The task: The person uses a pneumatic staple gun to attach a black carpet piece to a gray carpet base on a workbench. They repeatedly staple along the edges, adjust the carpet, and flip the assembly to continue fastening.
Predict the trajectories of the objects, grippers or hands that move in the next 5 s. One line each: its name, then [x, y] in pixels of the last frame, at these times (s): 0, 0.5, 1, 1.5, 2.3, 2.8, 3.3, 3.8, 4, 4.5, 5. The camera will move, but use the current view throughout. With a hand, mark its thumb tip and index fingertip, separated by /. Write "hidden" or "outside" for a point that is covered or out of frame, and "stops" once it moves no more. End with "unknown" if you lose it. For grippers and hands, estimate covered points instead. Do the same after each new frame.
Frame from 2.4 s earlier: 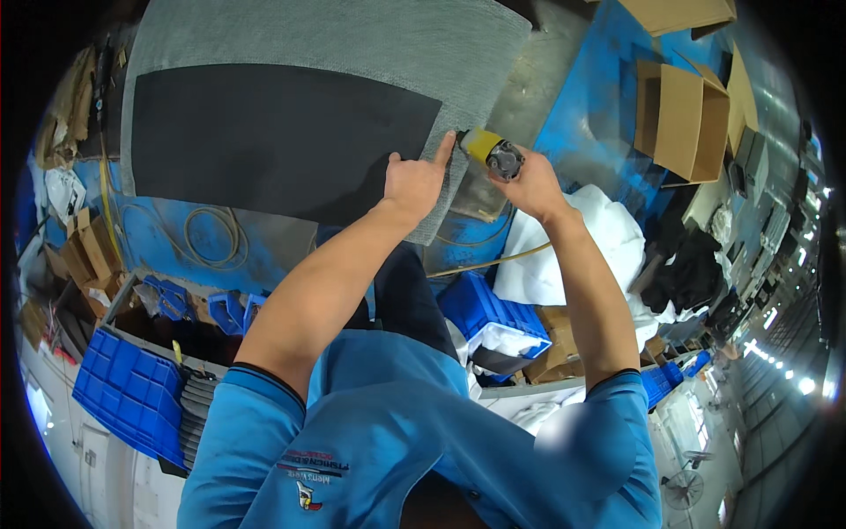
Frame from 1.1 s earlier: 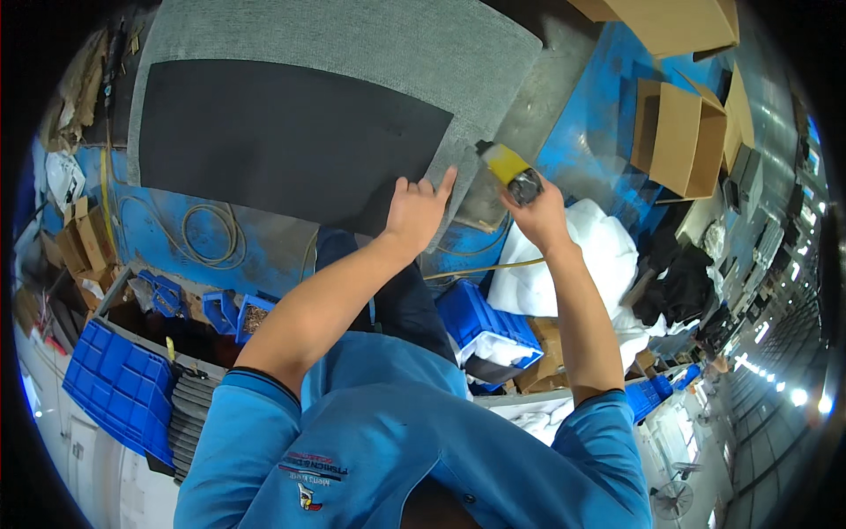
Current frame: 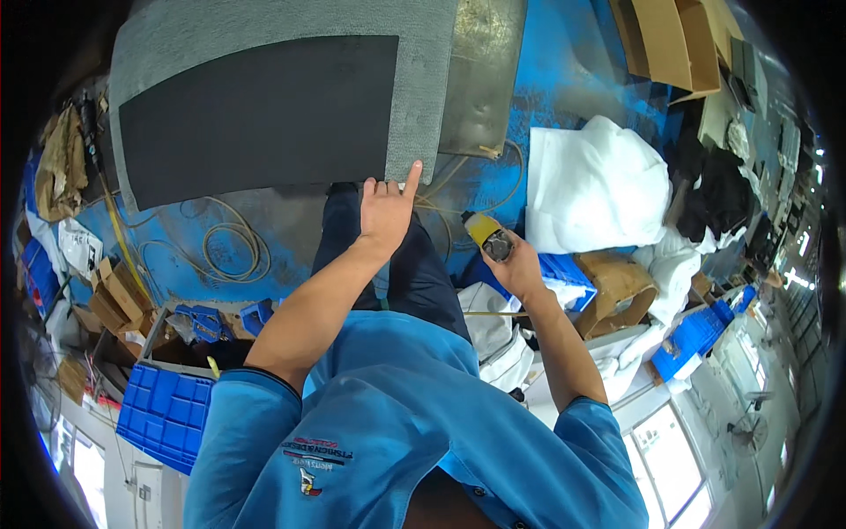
yellow pneumatic staple gun: [488, 234] [469, 173] [470, 170] [478, 166] [507, 180] [502, 191] [479, 152] [486, 151] [477, 150] [504, 148] [516, 208]
left hand: [398, 199]/[417, 161] [403, 198]/[419, 157] [408, 200]/[423, 158] [422, 202]/[426, 164] [418, 189]/[427, 142] [411, 186]/[423, 140] [412, 188]/[424, 139] [417, 188]/[427, 141] [420, 187]/[427, 146] [418, 191]/[427, 151] [296, 274]/[293, 280]
right hand: [484, 253]/[489, 225] [472, 202]/[461, 162] [471, 193]/[452, 153] [464, 194]/[448, 153] [487, 200]/[486, 171] [492, 217]/[490, 174] [474, 170]/[457, 134] [474, 171]/[460, 133] [467, 174]/[451, 133] [475, 177]/[477, 135] [506, 246]/[509, 231]

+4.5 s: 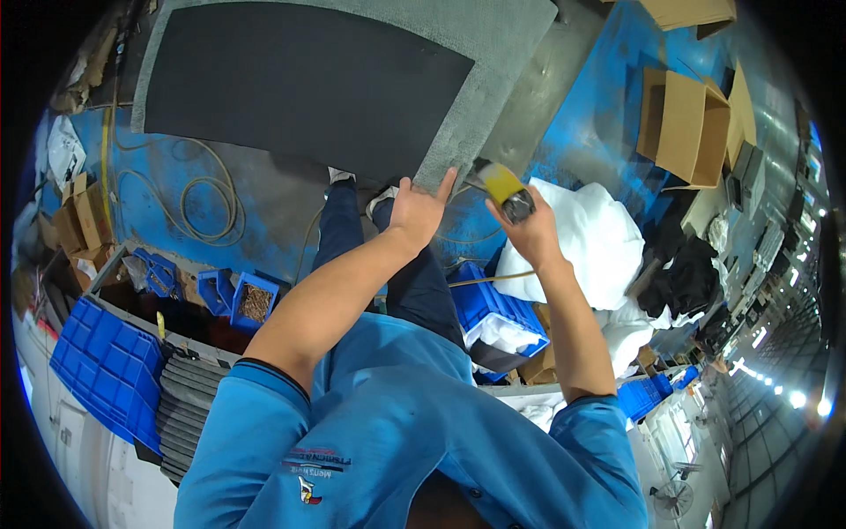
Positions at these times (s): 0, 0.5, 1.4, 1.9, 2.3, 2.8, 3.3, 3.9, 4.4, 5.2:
yellow pneumatic staple gun: [505, 189] [497, 247] [372, 223] [372, 223] [372, 223] [372, 223] [372, 223] [372, 223] hidden hidden
black pneumatic screwdriver: [129, 18] [129, 18] [129, 18] [129, 18] [129, 18] [127, 19] hidden [569, 490] [459, 255] [496, 195]
left hand: [427, 208]/[448, 173] [281, 252]/[275, 257] [173, 181]/[176, 185] [152, 190]/[154, 197] [143, 112]/[142, 118] [153, 51]/[150, 55] [92, 151]/[93, 149] [148, 190]/[151, 171] [186, 162]/[189, 161] [216, 179]/[218, 181]
right hand: [491, 211]/[504, 174] [491, 281]/[496, 268] [387, 310]/[382, 318] [364, 288]/[360, 293] [377, 286]/[373, 284] [323, 329]/[328, 323] [151, 169]/[183, 147] [584, 415]/[562, 381] [435, 238]/[474, 224] [462, 218]/[500, 195]

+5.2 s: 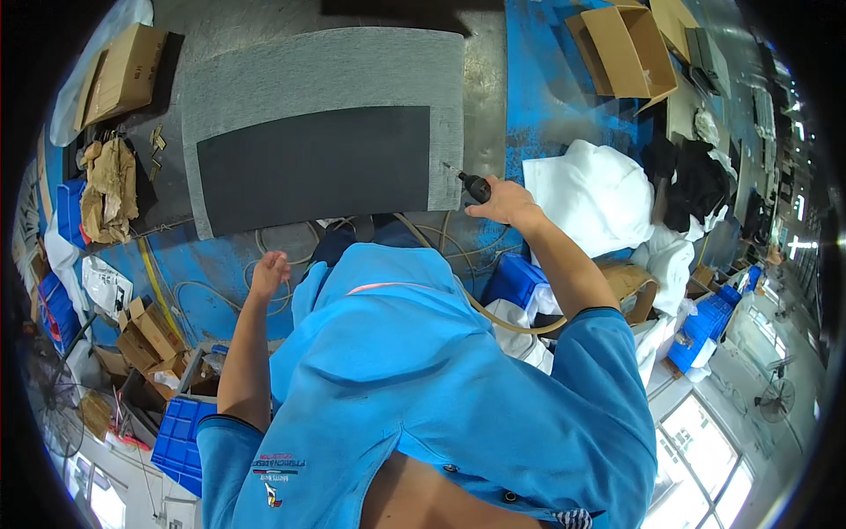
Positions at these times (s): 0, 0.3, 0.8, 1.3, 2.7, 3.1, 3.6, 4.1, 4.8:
black pneumatic screwdriver: [477, 188] [465, 172] [458, 170] [469, 143] [471, 169] [462, 170] [470, 135] [462, 124] [414, 134]
left hand: [284, 256]/[285, 258] [301, 222]/[288, 210] [318, 218]/[303, 201] [315, 221]/[299, 203] [315, 218]/[301, 204] [316, 218]/[302, 202] [316, 220]/[301, 203] [321, 219]/[305, 205] [324, 219]/[308, 205]
right hand: [470, 213]/[490, 187] [474, 203]/[484, 173] [472, 194]/[484, 172] [471, 168]/[495, 143] [480, 195]/[497, 166] [472, 196]/[485, 172] [473, 162]/[497, 136] [473, 154]/[491, 129] [434, 162]/[450, 133]

